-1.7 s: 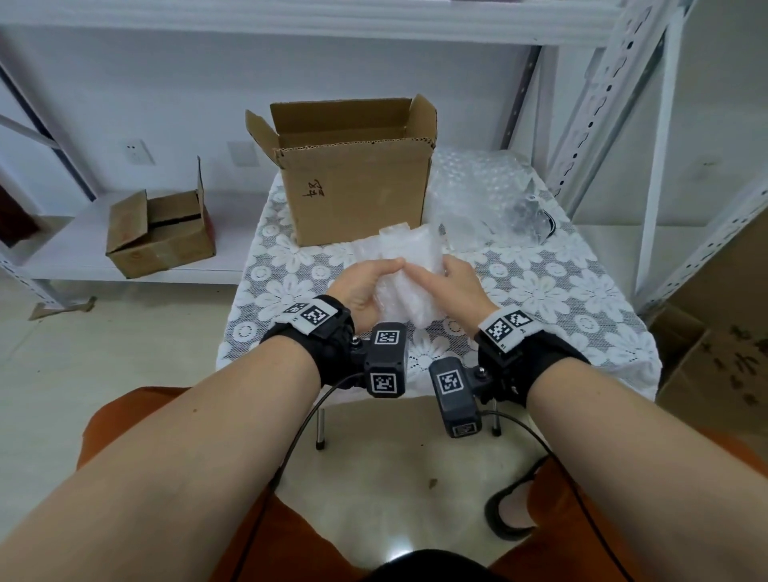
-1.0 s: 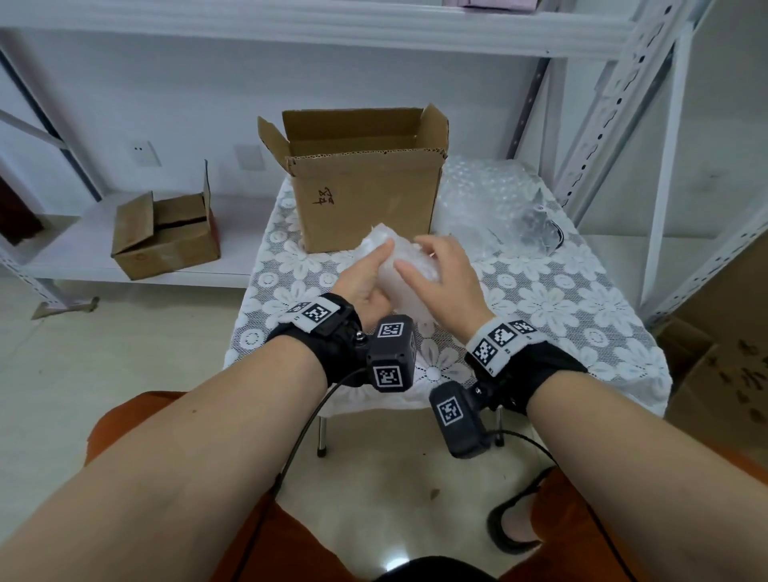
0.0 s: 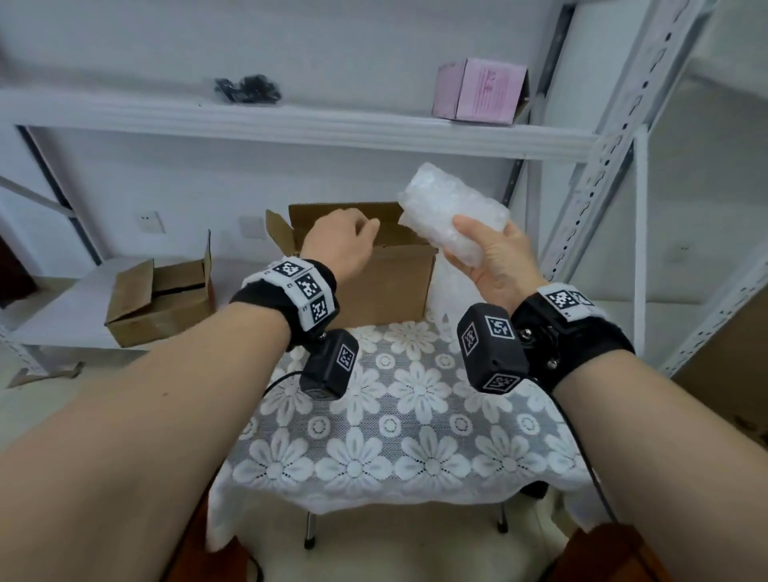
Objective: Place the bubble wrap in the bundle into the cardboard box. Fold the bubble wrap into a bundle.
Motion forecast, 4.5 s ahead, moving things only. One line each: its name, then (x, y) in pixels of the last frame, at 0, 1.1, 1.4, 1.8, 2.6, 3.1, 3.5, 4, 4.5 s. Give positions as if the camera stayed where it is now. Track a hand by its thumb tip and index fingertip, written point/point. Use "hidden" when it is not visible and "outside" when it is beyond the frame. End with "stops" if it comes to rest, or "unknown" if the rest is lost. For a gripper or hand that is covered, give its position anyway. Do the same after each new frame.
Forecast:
bubble wrap sheet: (450, 214) (390, 239) (388, 249) (385, 231) (386, 242) (398, 236) stops
bubble wrap sheet: (454, 294) (454, 294) (454, 294) (454, 294) (454, 294) (454, 294) (454, 294) (517, 283) (510, 289)
left hand: (375, 215)/(370, 230) (386, 260)/(368, 264) (387, 261)/(372, 264) (387, 261)/(374, 256) (390, 263)/(376, 258) (419, 258)/(417, 243) (464, 327)/(461, 330) (475, 314)/(452, 320) (460, 308)/(447, 316)
right hand: (454, 220)/(471, 208) (386, 236)/(391, 230) (387, 248)/(387, 244) (391, 239)/(376, 211) (402, 250)/(389, 236) (460, 293)/(451, 283) (468, 338)/(474, 313) (485, 316)/(483, 321) (473, 333)/(483, 339)

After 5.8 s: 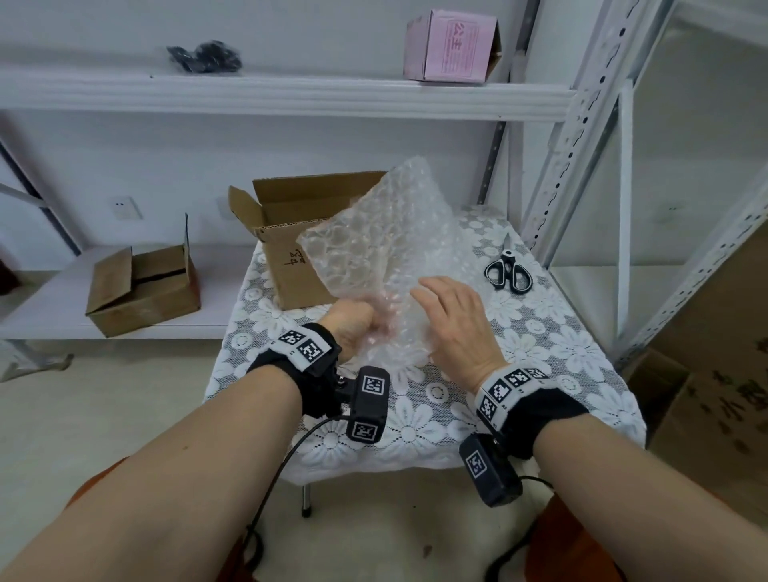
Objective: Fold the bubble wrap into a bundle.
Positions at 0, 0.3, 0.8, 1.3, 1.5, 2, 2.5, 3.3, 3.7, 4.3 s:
bubble wrap sheet: (390, 252) (406, 265) (400, 274) (392, 291) (388, 295) (375, 318) (372, 319) (380, 323) (380, 325) (391, 344)
left hand: (382, 331)/(393, 316) (352, 319)/(352, 312) (389, 360)/(396, 322) (337, 350)/(369, 330) (333, 340)/(346, 332) (299, 348)/(302, 355) (381, 372)/(397, 342) (356, 374)/(383, 348) (325, 356)/(330, 339) (347, 354)/(366, 330)
right hand: (446, 327)/(418, 290) (434, 338)/(414, 328) (402, 357)/(393, 346) (440, 364)/(417, 352) (460, 354)/(448, 346) (463, 334)/(456, 337) (446, 332)/(447, 340) (386, 373)/(379, 350) (431, 347)/(423, 332) (428, 341)/(440, 348)

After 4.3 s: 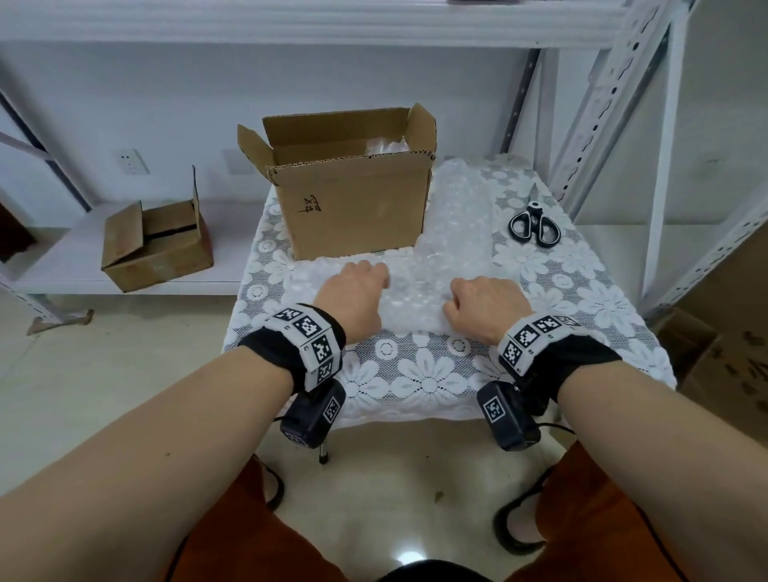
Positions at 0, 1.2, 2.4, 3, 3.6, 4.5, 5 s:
bubble wrap sheet: (410, 298) (404, 302) (402, 319) (418, 255) (399, 256) (388, 239) (371, 229)
left hand: (366, 306)/(386, 281) (365, 317)/(376, 289) (410, 348)/(395, 279) (419, 256)/(387, 249) (390, 240)/(396, 247) (402, 234)/(422, 241) (371, 213)/(393, 246)
right hand: (450, 293)/(463, 301) (440, 311)/(435, 302) (393, 323)/(398, 279) (422, 269)/(440, 235) (394, 284)/(416, 205) (388, 265)/(452, 198) (370, 266)/(410, 201)

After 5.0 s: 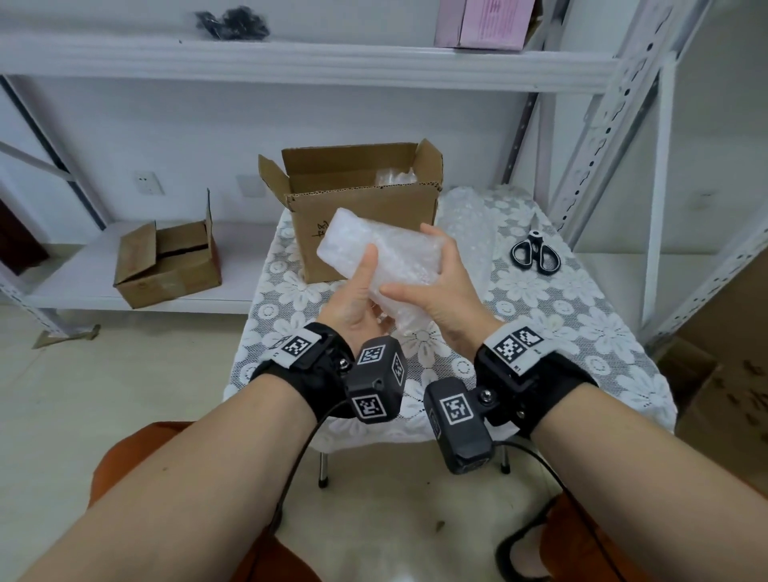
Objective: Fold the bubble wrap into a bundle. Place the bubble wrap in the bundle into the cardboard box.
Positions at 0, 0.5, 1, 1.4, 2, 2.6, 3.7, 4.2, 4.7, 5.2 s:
bubble wrap sheet: (382, 254) (383, 210) (361, 143) (333, 171) (307, 190) (322, 175) (334, 160) (325, 192) (330, 193) (321, 191)
left hand: (383, 240)/(401, 271) (300, 185)/(273, 172) (311, 170)/(309, 209) (317, 206)/(278, 161) (315, 210)/(288, 175) (316, 192)/(293, 140) (307, 199)/(322, 141) (321, 199)/(322, 193) (317, 205)/(318, 208) (315, 203)/(320, 210)
right hand: (380, 290)/(419, 229) (389, 236)/(414, 199) (373, 162)/(376, 105) (347, 175)/(338, 130) (308, 185)/(299, 183) (314, 169)/(316, 136) (337, 207)/(327, 223) (330, 181)/(322, 184) (345, 191)/(332, 194) (326, 202)/(327, 219)

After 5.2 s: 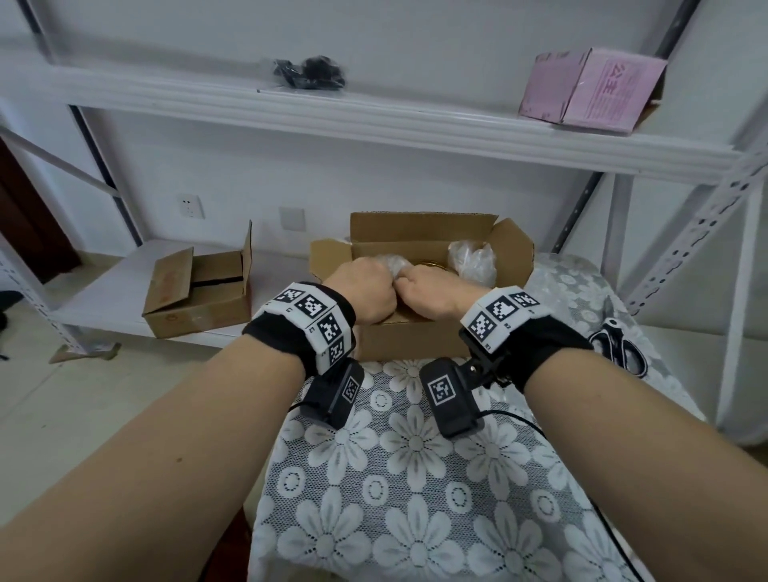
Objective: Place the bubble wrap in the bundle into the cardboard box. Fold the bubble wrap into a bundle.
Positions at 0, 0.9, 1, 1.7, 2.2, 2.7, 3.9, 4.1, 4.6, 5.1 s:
bubble wrap sheet: hidden hidden hidden hidden (564, 354) (564, 354) (577, 336) (597, 336) (597, 389) (559, 417)
left hand: (387, 284)/(388, 288) (432, 283)/(414, 278) (433, 284)/(417, 268) (434, 282)/(410, 294) (495, 284)/(484, 287) (553, 386)/(528, 387) (542, 418)/(509, 413) (570, 377)/(528, 379) (519, 376)/(539, 396) (523, 459)/(478, 440)
right hand: (397, 281)/(393, 297) (457, 277)/(467, 289) (455, 278)/(471, 266) (455, 274)/(458, 291) (563, 299)/(553, 290) (526, 413)/(561, 354) (528, 382)/(538, 349) (556, 376)/(564, 352) (606, 404)/(586, 397) (521, 427)/(508, 431)

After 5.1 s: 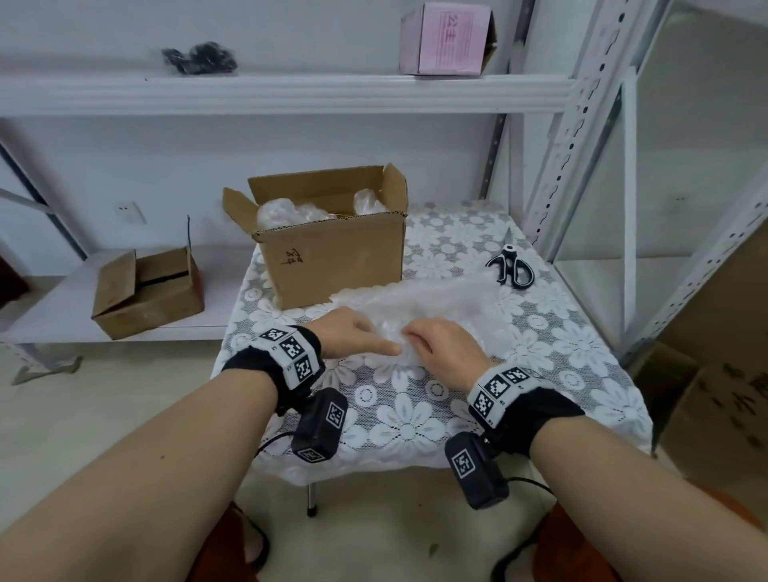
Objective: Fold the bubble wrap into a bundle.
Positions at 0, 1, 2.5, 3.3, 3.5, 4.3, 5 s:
bubble wrap sheet: (420, 308) (427, 311) (407, 312) (407, 319) (402, 330) stops
left hand: (404, 351)/(375, 348) (409, 375)/(415, 346) (391, 353)/(404, 327) (393, 326)/(401, 312) (389, 320)/(388, 325) (397, 338)/(397, 323) (396, 347)/(387, 309)
right hand: (409, 331)/(404, 340) (432, 333)/(428, 328) (424, 320)/(433, 344) (437, 339)/(419, 320) (435, 346)/(418, 336) (428, 323)/(422, 315) (427, 340)/(416, 314)

